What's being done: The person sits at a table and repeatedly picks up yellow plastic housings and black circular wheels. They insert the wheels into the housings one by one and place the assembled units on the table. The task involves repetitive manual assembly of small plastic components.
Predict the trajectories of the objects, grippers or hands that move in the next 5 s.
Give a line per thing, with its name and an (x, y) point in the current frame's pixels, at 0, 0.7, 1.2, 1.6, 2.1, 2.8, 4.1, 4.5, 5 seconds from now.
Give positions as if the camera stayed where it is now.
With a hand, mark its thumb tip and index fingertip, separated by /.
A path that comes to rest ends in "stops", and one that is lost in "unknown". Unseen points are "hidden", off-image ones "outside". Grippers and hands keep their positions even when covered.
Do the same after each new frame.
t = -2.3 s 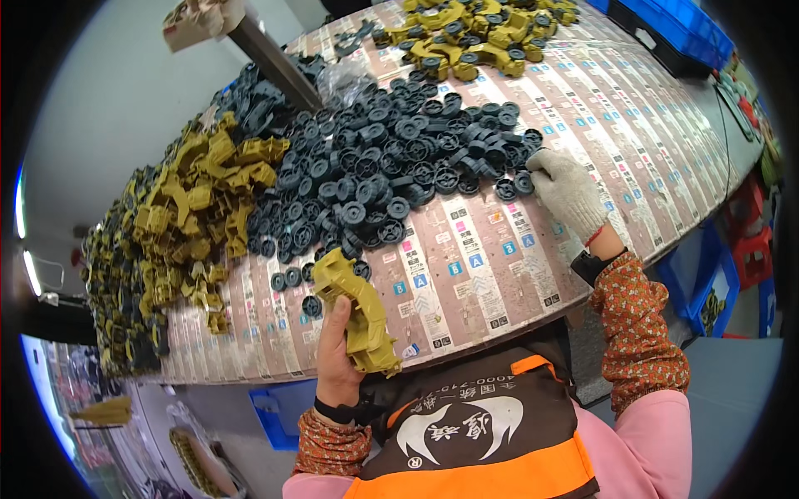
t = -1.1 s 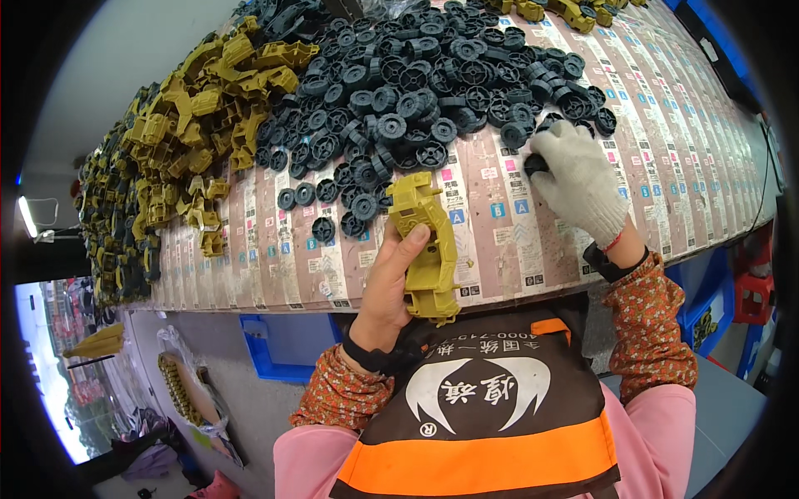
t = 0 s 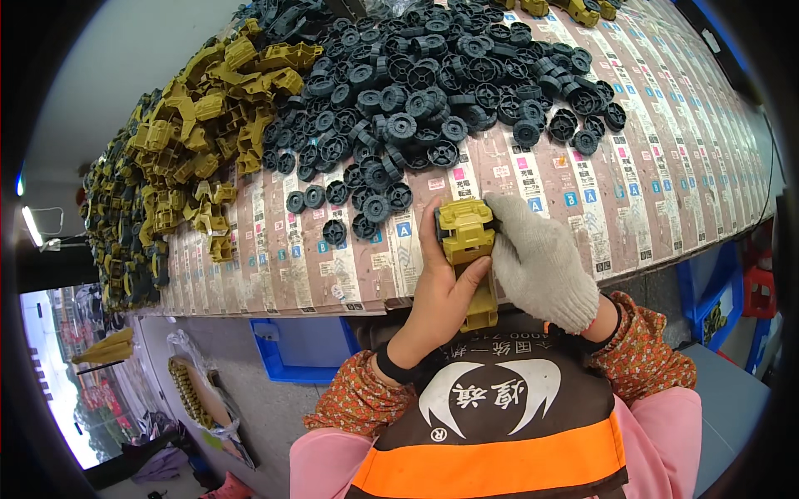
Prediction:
yellow plastic housing: (469, 256) (469, 244) (435, 230) (437, 232) (458, 226) (470, 174) hidden hidden hidden
black plastic wheel: (493, 225) (486, 186) (427, 166) (430, 166) hidden hidden hidden hidden hidden
black plastic wheel: (584, 142) (584, 142) (570, 184) (490, 252) hidden hidden hidden hidden hidden
left hand: (487, 260)/(435, 201) (479, 226)/(461, 195) (420, 204)/(434, 193) (434, 211)/(429, 188) (482, 236)/(414, 183) (447, 193)/(448, 158) (243, 193)/(216, 180) (315, 154)/(295, 138) (191, 97)/(169, 85)
right hand: (500, 237)/(494, 209) (597, 146)/(595, 125) (571, 194)/(569, 169) (496, 267)/(486, 238) (510, 292)/(490, 251) (498, 247)/(511, 183) (612, 95)/(611, 68) (566, 137)/(563, 90) (520, 168)/(504, 110)

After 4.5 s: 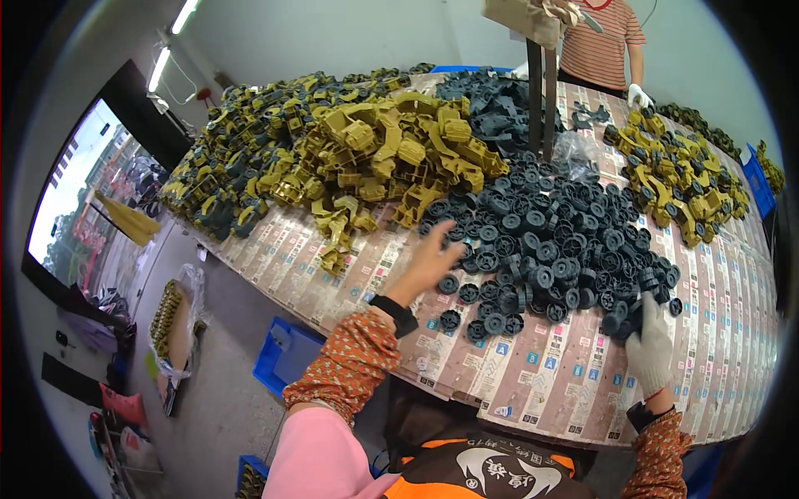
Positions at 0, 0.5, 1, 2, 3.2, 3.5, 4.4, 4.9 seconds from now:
yellow plastic housing: hidden hidden hidden (342, 298) (472, 366) (485, 378) (491, 394) (494, 378)
yellow plastic housing: hidden hidden (374, 178) (466, 237) stops
left hand: (461, 248)/(450, 223) (399, 127)/(387, 101) (427, 226)/(432, 211) (402, 301)/(412, 282) (453, 355)/(487, 352) (465, 351)/(500, 357) (484, 365)/(502, 363) (498, 378)/(491, 342)
right hand: (635, 333)/(650, 297) (597, 343)/(608, 297) (603, 344)/(607, 299) (635, 348)/(633, 317) (601, 345)/(600, 334) (568, 336)/(572, 327) (545, 387)/(549, 359) (547, 378)/(545, 351)

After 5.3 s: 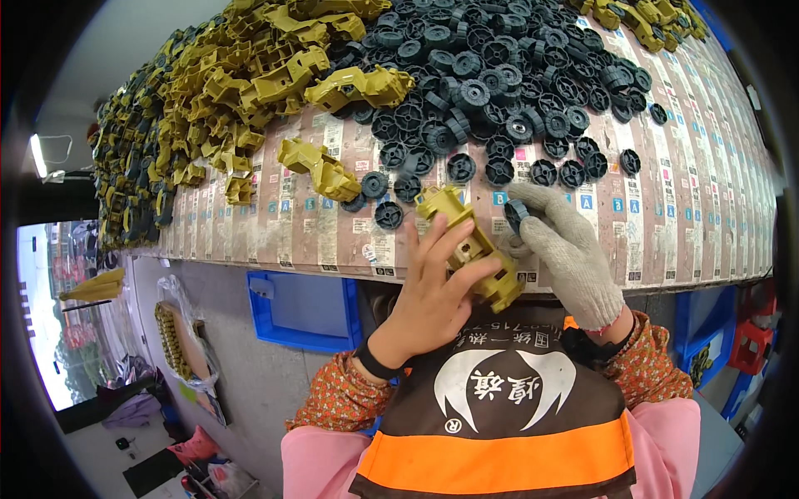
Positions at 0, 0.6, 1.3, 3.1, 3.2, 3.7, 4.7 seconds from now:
yellow plastic housing: (472, 247) (448, 287) (466, 272) (431, 232) (428, 233) (458, 234) (429, 238)
black plastic wheel: (516, 217) (487, 244) (495, 236) (427, 178) (422, 179) hidden hidden
black plastic wheel: (543, 173) (543, 173) (543, 173) (497, 261) (494, 263) hidden hidden
left hand: (458, 290)/(492, 261) (434, 245)/(432, 215) (494, 268)/(442, 207) (430, 214)/(417, 194) (429, 218)/(402, 194) (472, 242)/(416, 190) (413, 218)/(415, 189)
right hand: (528, 223)/(515, 194) (501, 248)/(480, 222) (506, 251)/(499, 206) (503, 276)/(496, 242) (507, 279)/(500, 244) (514, 293)/(496, 258) (519, 199)/(520, 183)

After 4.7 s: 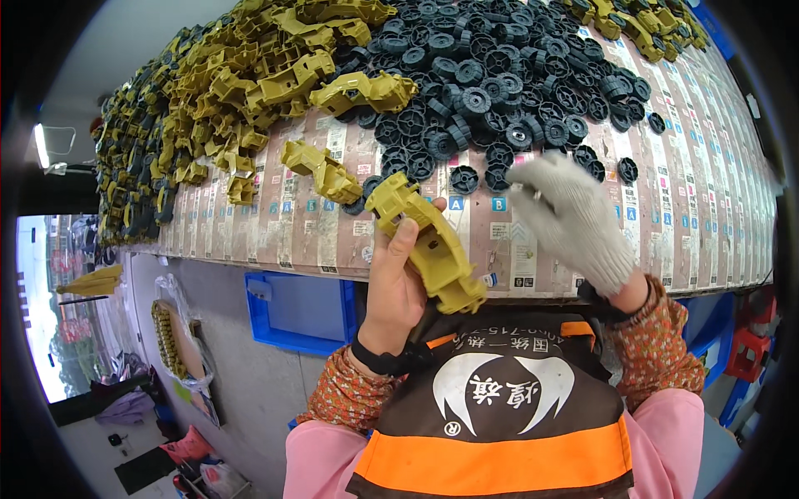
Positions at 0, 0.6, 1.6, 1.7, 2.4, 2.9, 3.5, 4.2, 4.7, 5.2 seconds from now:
yellow plastic housing: (427, 243) (451, 267) (456, 269) (455, 269) (407, 255) (413, 242) (452, 188) hidden hidden hidden
yellow plastic housing: (363, 92) (363, 92) (363, 92) (363, 92) (363, 92) (363, 92) (363, 92) (363, 92) (380, 76) (351, 172)
black plastic wheel: hidden hidden (430, 245) (429, 245) (388, 225) (358, 211) (396, 175) hidden hidden hidden
black plastic wheel: (498, 177) (483, 201) hidden hidden hidden (401, 180) hidden hidden hidden hidden
black plastic wheel: (464, 180) (464, 180) (464, 180) (464, 180) (462, 230) (468, 260) hidden hidden hidden hidden
left hand: (411, 223)/(414, 195) (445, 242)/(431, 205) (470, 272)/(427, 209) (467, 272)/(426, 210) (394, 224)/(406, 214) (412, 219)/(385, 193) (467, 208)/(376, 151) (301, 193)/(289, 172) (351, 83)/(362, 65) (330, 158)/(343, 134)
right hand: (515, 205)/(517, 189) (491, 214)/(485, 188) (489, 248)/(485, 225) (489, 246)/(483, 225) (468, 235)/(469, 220) (483, 275)/(472, 247) (482, 260)/(501, 195) outside (581, 127)/(574, 115) (480, 120)/(460, 93)

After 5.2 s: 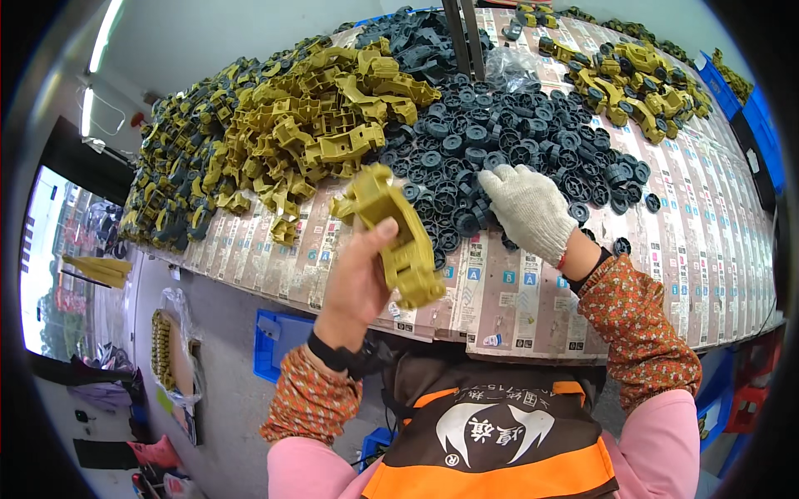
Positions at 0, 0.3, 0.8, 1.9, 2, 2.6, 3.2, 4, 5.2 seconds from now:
yellow plastic housing: (399, 235) (439, 291) (471, 313) (507, 327) (499, 322) (471, 299) (468, 297) (518, 322) (471, 304)
black plastic wheel: hidden (503, 228) (497, 279) (529, 309) (521, 293) (475, 257) (472, 254) hidden hidden
black plastic wheel: hidden hidden (568, 259) (573, 259) (574, 259) (526, 311) (518, 325) hidden hidden
black plastic wheel: (622, 247) (622, 247) (622, 247) (622, 247) (622, 247) (622, 247) (622, 247) (622, 247) (606, 253)
left hand: (388, 221)/(397, 203) (417, 259)/(454, 269) (477, 302)/(469, 273) (523, 325)/(512, 287) (512, 314)/(502, 283) (476, 282)/(475, 270) (480, 284)/(455, 262) (509, 325)/(516, 265) (464, 271)/(484, 271)
right hand: (504, 204)/(490, 180) (510, 235)/(503, 210) (504, 288)/(497, 255) (568, 274)/(569, 266) (579, 261)/(584, 252) (525, 325)/(521, 304) (519, 350)/(516, 315) (541, 324)/(541, 272) (604, 260)/(607, 251)

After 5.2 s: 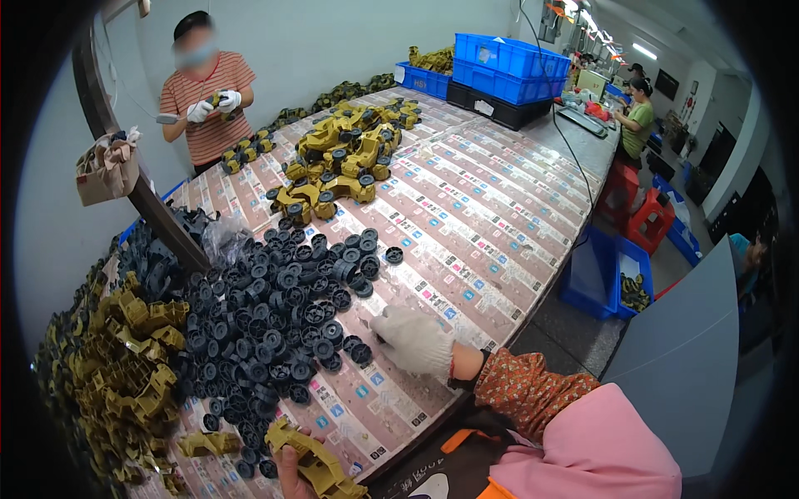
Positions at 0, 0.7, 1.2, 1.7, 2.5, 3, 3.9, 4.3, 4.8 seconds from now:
yellow plastic housing: (312, 462) (340, 463) (341, 464) (344, 462) (369, 444) (323, 452) (319, 456) (317, 441) (293, 204)
black plastic wheel: hidden hidden (304, 448) (313, 450) (343, 433) hidden hidden hidden hidden
black plastic wheel: (381, 334) (354, 415) (332, 423) (335, 419) (309, 418) (293, 417) (303, 429) hidden hidden
black plastic wheel: (361, 354) (361, 354) (361, 354) (361, 354) (361, 354) (359, 379) hidden hidden hidden
left hand: (282, 447)/(301, 432) (310, 444)/(312, 421) (324, 445)/(299, 424) (340, 447)/(302, 424) (384, 442)/(343, 410) (304, 437)/(270, 421) (328, 444)/(256, 438) (332, 431)/(260, 434) (243, 447)/(225, 432)
right hand: (385, 340)/(382, 331) (356, 419)/(349, 408) (342, 426)/(330, 414) (347, 426)/(333, 410) (383, 398)/(370, 390) (364, 383)/(365, 370) (384, 456)/(358, 444) (370, 459)/(344, 429) (316, 208)/(321, 218)

